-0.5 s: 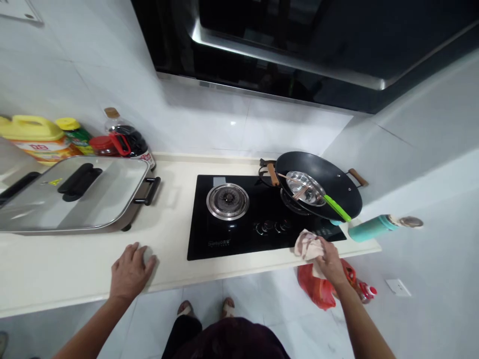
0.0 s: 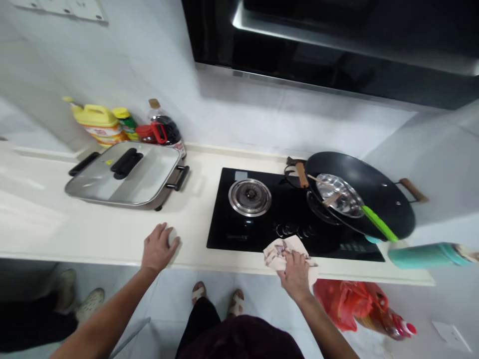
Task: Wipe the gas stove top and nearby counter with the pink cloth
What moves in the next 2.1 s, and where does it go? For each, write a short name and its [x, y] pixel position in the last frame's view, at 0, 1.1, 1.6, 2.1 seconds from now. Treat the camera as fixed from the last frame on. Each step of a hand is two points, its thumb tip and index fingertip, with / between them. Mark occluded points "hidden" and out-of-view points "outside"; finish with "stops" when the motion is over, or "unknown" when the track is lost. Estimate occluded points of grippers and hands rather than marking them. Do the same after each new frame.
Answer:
pink cloth: [287, 255] [183, 240] [203, 231] [205, 206]
left hand: [176, 238]/[173, 230] [140, 246]/[148, 238] [215, 246]/[216, 226] [213, 214]/[212, 201]
right hand: [283, 269]/[284, 254] [186, 238]/[184, 228] [246, 232]/[257, 225] [244, 231]/[254, 224]

